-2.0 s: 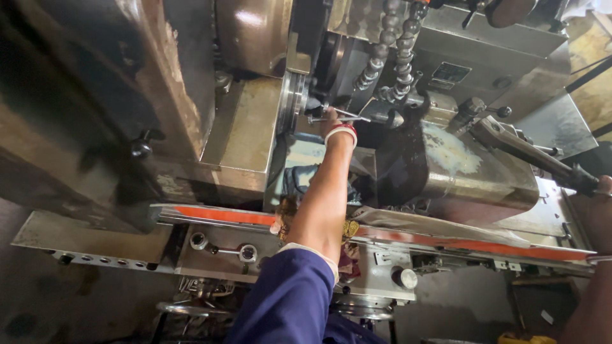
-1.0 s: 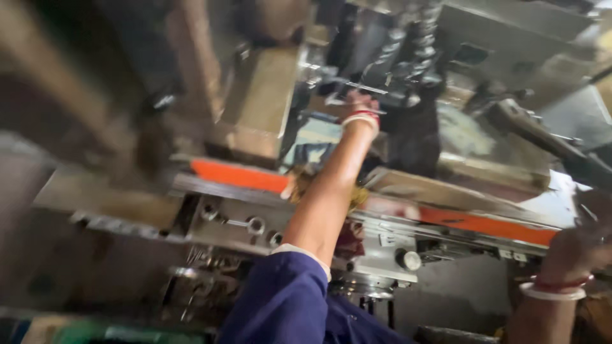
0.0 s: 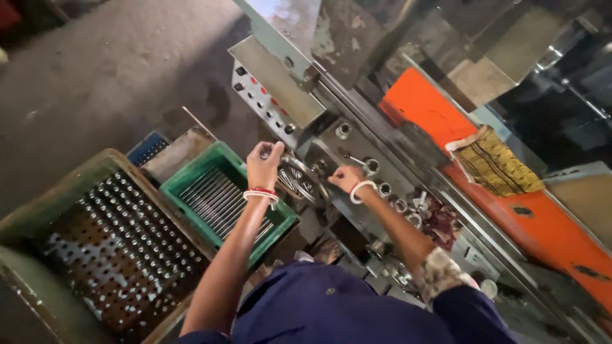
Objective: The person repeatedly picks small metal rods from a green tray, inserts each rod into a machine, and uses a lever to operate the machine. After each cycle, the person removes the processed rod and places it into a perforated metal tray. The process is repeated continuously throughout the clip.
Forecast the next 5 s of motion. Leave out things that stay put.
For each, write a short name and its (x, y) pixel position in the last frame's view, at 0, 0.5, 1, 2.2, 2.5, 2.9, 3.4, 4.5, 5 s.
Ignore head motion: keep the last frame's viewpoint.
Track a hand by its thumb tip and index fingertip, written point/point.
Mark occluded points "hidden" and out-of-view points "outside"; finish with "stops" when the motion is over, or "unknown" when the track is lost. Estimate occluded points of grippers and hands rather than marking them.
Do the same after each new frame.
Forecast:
thin steel rod: (348, 138) (263, 175) (239, 228) hidden hidden hidden hidden hidden hidden
thin steel rod: hidden hidden hidden hidden hidden (175, 269) (215, 252) (212, 281) (239, 270)
small metal clamp collar: (267, 153) (269, 174) (261, 193) hidden hidden (139, 277) (210, 246) hidden (223, 256)
left hand: (282, 137)/(280, 146) (268, 161)/(264, 172) (267, 181)/(259, 194) (179, 274)/(178, 277) (179, 270)/(176, 278) (157, 273)/(162, 275) (205, 228)/(213, 234) (238, 233)/(236, 250) (244, 249)/(236, 265)
right hand: (323, 173)/(329, 168) (287, 169)/(285, 185) (270, 203)/(274, 199) (237, 241)/(238, 241) (238, 240)/(234, 237) (195, 277)/(194, 265) (226, 261)/(233, 258) (246, 270)/(243, 264) (247, 288)/(276, 292)

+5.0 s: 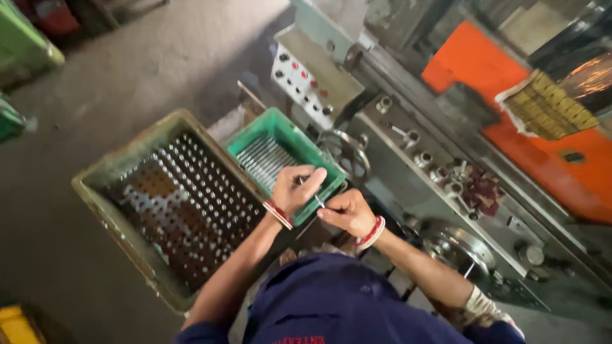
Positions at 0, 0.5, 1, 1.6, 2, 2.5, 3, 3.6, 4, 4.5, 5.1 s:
thin steel rod: (314, 195) (278, 188) (288, 194) (326, 152) (447, 69) (600, 67) (595, 106) outside outside stops
small metal clamp collar: (301, 180) (266, 169) hidden hidden hidden hidden hidden hidden hidden hidden hidden
left hand: (321, 173)/(311, 190) (261, 149)/(267, 161) (280, 158)/(280, 160) (337, 111)/(337, 111) (488, 22)/(488, 29) outside outside outside outside outside outside
right hand: (320, 213)/(345, 219) (410, 208)/(416, 224) (426, 233)/(424, 242) (454, 216)/(448, 226) (559, 212)/(542, 221) outside outside outside outside outside outside

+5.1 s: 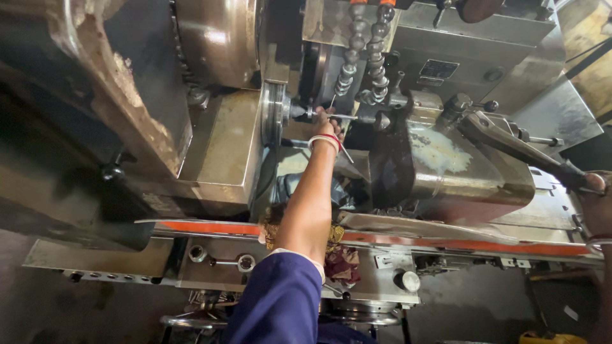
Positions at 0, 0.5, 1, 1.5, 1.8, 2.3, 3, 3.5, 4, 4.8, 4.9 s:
thin steel rod: (335, 116) (334, 116) (334, 115) (309, 124) (306, 126) (317, 125) (324, 122) (313, 154) outside outside outside
thin steel rod: (344, 151) (343, 145) (344, 147) (344, 142) (332, 144) (333, 119) (337, 116) (338, 124) (338, 124) hidden hidden
small metal clamp collar: (310, 112) (310, 112) (310, 110) (296, 125) (293, 131) (296, 126) (299, 125) (301, 120) outside outside outside
left hand: (316, 98)/(336, 101) (313, 95)/(332, 104) (310, 101)/(320, 107) (341, 108)/(342, 123) (319, 115)/(326, 121) (306, 105)/(309, 104) (302, 107)/(310, 108) (322, 137)/(327, 124) outside outside outside
right hand: (573, 172)/(572, 178) (568, 176)/(589, 186) (578, 185)/(595, 197) (568, 178)/(573, 191) (567, 178)/(570, 190) (569, 176)/(569, 184) (576, 200)/(609, 192) (346, 292)/(335, 260) (197, 296)/(196, 258) outside outside

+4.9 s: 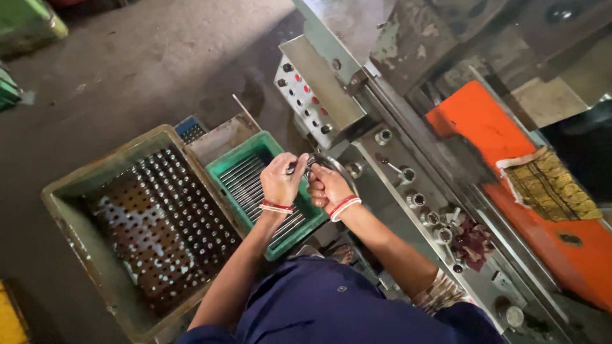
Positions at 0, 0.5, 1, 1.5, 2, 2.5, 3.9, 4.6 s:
thin steel rod: (296, 167) (280, 168) (263, 201) (270, 224) hidden hidden hidden hidden
thin steel rod: hidden hidden hidden hidden hidden (242, 224) (320, 228) (296, 243)
small metal clamp collar: (302, 165) (291, 167) (204, 179) hidden hidden hidden hidden hidden
left hand: (303, 155)/(294, 163) (289, 155)/(288, 171) (189, 168)/(200, 183) (220, 242)/(222, 246) (223, 238)/(218, 247) (213, 206)/(219, 222) (347, 188)/(346, 200) (338, 199)/(326, 215)
right hand: (315, 164)/(316, 178) (308, 177)/(304, 183) (273, 206)/(272, 199) (266, 224)/(265, 224) (259, 232)/(262, 228) (267, 237)/(275, 236) (374, 231)/(375, 223) (348, 236)/(352, 229)

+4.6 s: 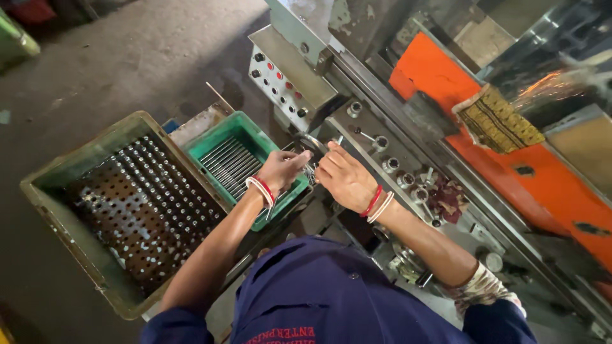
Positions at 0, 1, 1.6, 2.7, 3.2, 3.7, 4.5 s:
thin steel rod: (274, 199) (273, 183) (248, 175) hidden hidden (573, 114) (574, 103)
left hand: (308, 153)/(299, 170) (297, 161)/(299, 168) (249, 139)/(251, 138) outside/(611, 69) (597, 87)/(595, 90) outside outside/(604, 63)
right hand: (319, 181)/(321, 174) (292, 206)/(312, 218) (389, 276)/(394, 278) unknown

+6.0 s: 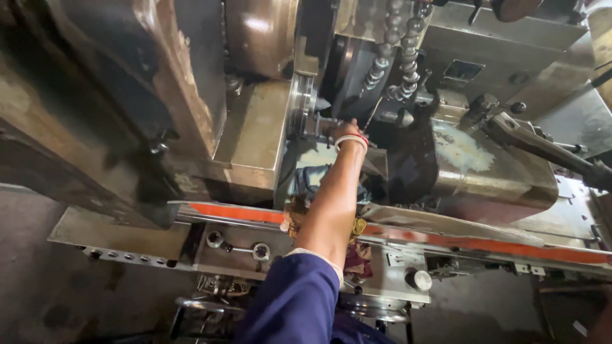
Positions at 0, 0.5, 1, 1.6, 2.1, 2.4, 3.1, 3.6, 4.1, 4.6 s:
thin steel rod: (331, 120) (346, 121) (345, 117) (346, 119) (333, 164) (202, 237) outside outside outside outside
thin steel rod: (364, 140) (356, 114) (362, 112) (361, 116) (361, 116) (361, 116) hidden hidden hidden hidden
small ball-tipped control lever: (245, 250) (245, 250) (245, 250) (245, 250) (245, 254) (245, 257) (239, 267) stops
small metal clamp collar: (317, 122) (323, 119) (324, 121) (322, 118) (330, 134) (199, 235) outside outside outside outside
left hand: (347, 107)/(354, 110) (337, 98)/(337, 99) (332, 95)/(338, 96) (334, 92)/(337, 92) (348, 140)/(347, 141) (216, 238)/(204, 223) (125, 342)/outside outside outside outside

